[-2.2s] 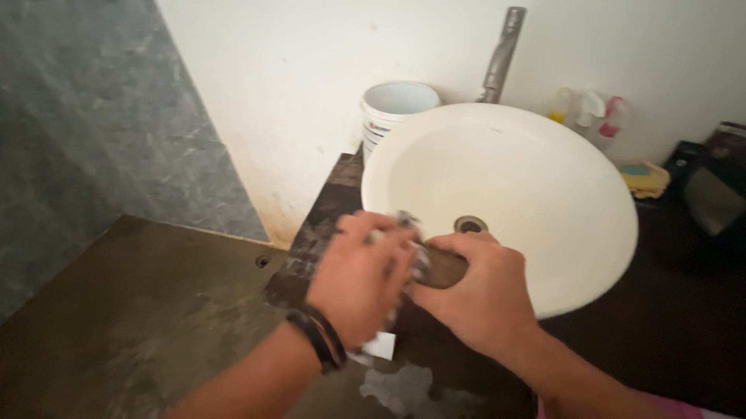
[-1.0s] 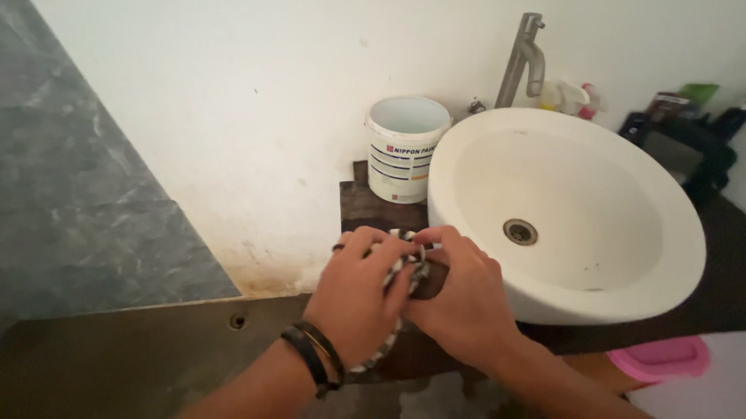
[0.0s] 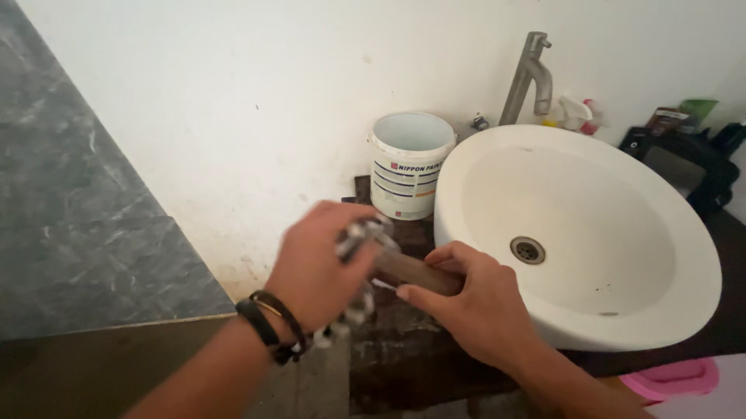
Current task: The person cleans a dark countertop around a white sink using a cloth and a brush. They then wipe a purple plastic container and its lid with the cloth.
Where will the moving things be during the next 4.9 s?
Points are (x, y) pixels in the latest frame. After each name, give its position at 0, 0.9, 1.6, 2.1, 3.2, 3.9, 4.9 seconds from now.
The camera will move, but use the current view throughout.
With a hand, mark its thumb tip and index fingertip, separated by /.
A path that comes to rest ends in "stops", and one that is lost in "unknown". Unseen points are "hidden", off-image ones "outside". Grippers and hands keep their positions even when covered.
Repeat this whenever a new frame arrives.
black and white striped cloth: (361, 258) (364, 265) (429, 240) (351, 264) (391, 279) (393, 281) (401, 294)
wooden scrub brush: (414, 271) (431, 255) (451, 242) (431, 239) (441, 284) (441, 292) (461, 252)
left hand: (376, 253)/(385, 219) (381, 266)/(395, 237) (431, 239)/(440, 204) (371, 223)/(381, 216) (434, 250)/(444, 239) (445, 259)/(454, 252) (418, 247)/(427, 237)
right hand: (404, 292)/(433, 267) (445, 261)/(433, 235) (453, 241)/(441, 237) (473, 242)/(455, 237) (431, 307)/(426, 282) (436, 317)/(426, 293) (467, 279)/(450, 267)

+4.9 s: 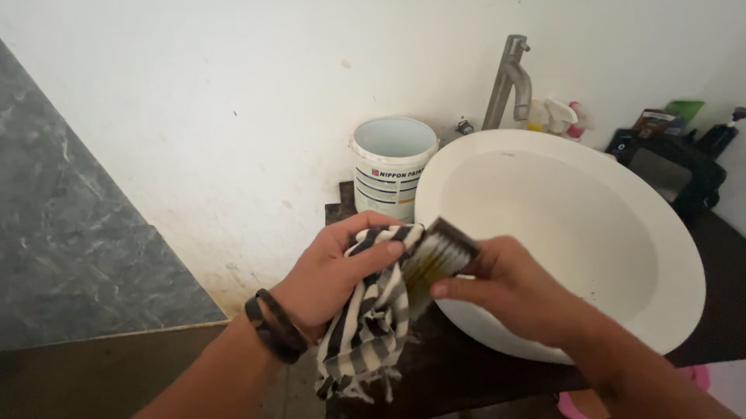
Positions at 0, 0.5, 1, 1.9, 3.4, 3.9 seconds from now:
black and white striped cloth: (371, 312) (365, 338) (367, 328) (385, 260) (405, 323) (500, 254)
wooden scrub brush: (434, 263) (434, 233) (419, 223) (435, 261) (492, 222) (501, 225)
left hand: (387, 262)/(397, 249) (378, 274)/(380, 253) (381, 273)/(370, 253) (412, 247)/(419, 212) (405, 265)/(401, 236) (521, 221)/(517, 166)
right hand: (441, 291)/(424, 278) (446, 239)/(422, 228) (448, 219)/(418, 205) (453, 245)/(413, 238) (515, 217)/(466, 211) (519, 231)/(476, 232)

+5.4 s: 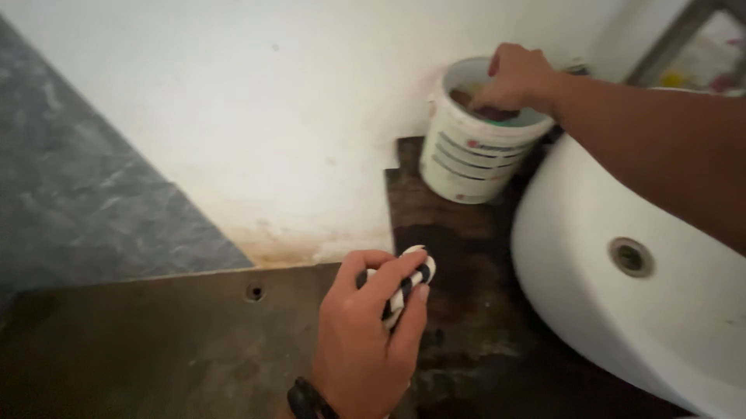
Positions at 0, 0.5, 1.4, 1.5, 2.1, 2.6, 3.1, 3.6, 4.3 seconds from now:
black and white striped cloth: (402, 289) (357, 291) (482, 274) (542, 300) outside hidden hidden hidden hidden
left hand: (422, 288)/(419, 255) (375, 287)/(371, 256) (528, 212)/(533, 189) (599, 239)/(603, 217) unknown
right hand: (476, 107)/(499, 75) (466, 129)/(476, 120) (597, 273)/(648, 298) (620, 348)/(678, 379) outside unknown

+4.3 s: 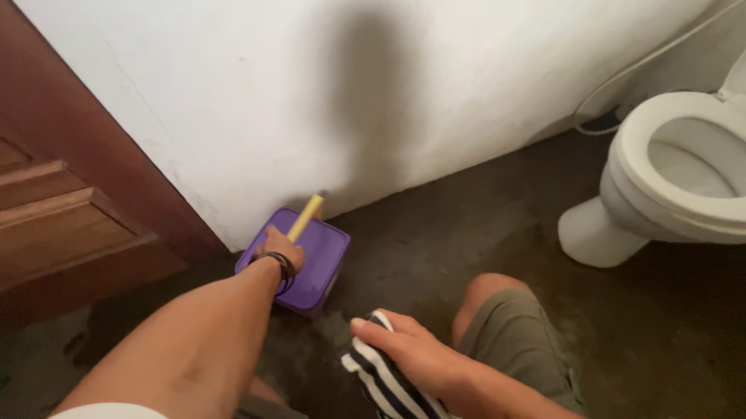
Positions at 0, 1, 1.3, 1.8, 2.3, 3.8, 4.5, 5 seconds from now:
black and white striped cloth: (385, 375) outside outside outside hidden hidden hidden hidden
purple container with yellow handle: (301, 279) (255, 331) outside outside hidden hidden hidden hidden
purple square lid: (297, 258) (253, 330) outside outside hidden hidden hidden hidden
left hand: (299, 249)/(274, 237) (217, 322)/(214, 332) outside unknown
right hand: (355, 322)/(362, 349) outside outside outside unknown

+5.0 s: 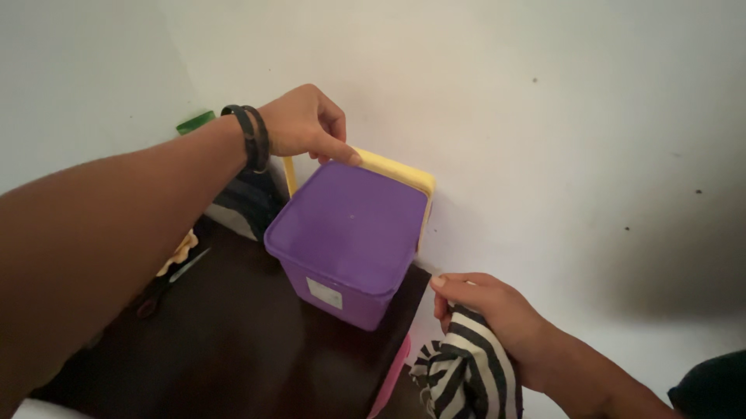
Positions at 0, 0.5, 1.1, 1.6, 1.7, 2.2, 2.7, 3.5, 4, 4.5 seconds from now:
black and white striped cloth: (469, 370) (462, 363) (432, 278) (260, 224) (258, 226) (279, 223) (273, 223) (266, 216) (223, 245) (330, 210)
purple container with yellow handle: (345, 270) (336, 272) (338, 249) stops
purple square lid: (350, 226) (343, 228) (355, 208) (355, 208) (355, 208) (352, 202) (349, 189) (349, 188) (326, 205) (222, 237)
left hand: (353, 162)/(334, 157) (350, 148)/(346, 140) (381, 130)/(368, 107) (281, 201)/(276, 195) (283, 198)/(266, 205) (300, 216)/(271, 207) (295, 212)/(273, 205) (286, 209)/(263, 200) (248, 240)/(225, 227) (310, 228)/(312, 206)
right hand: (432, 279)/(442, 315) (429, 278)/(434, 311) (449, 173)/(420, 202) (409, 221)/(404, 237) (400, 237)/(399, 254) (382, 249)/(391, 264) (373, 217)/(377, 223) (367, 225)/(360, 227) (362, 233)/(349, 221) (316, 262)/(293, 237)

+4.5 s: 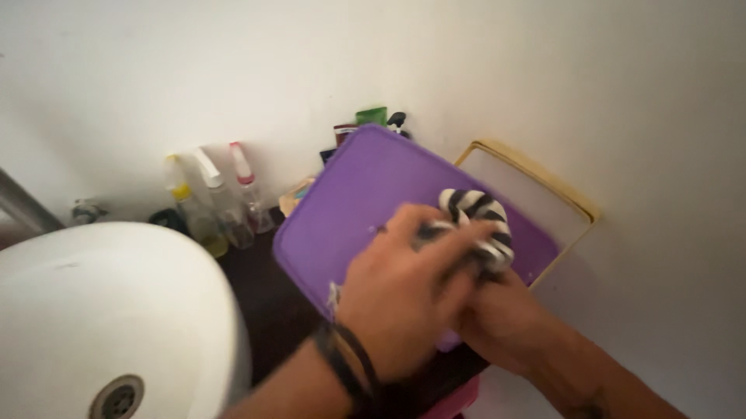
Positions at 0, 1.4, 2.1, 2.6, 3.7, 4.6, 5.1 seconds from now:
black and white striped cloth: (472, 230) (328, 175) (263, 127) (321, 140) (290, 170) (306, 184) (306, 156)
purple square lid: (367, 221) (268, 246) (275, 231) (307, 262) (314, 252) (303, 280) (300, 266)
left hand: (446, 241)/(455, 219) (323, 172)/(320, 146) (259, 103)/(268, 113) (326, 130)/(323, 125) (310, 141)/(321, 133) (313, 170)/(310, 156) (328, 159)/(317, 153)
right hand: (436, 274)/(420, 240) (326, 283)/(328, 234) (329, 298)/(335, 248) (348, 212)/(337, 204) (353, 230)/(344, 219) (351, 253)/(346, 239) (364, 237)/(365, 238)

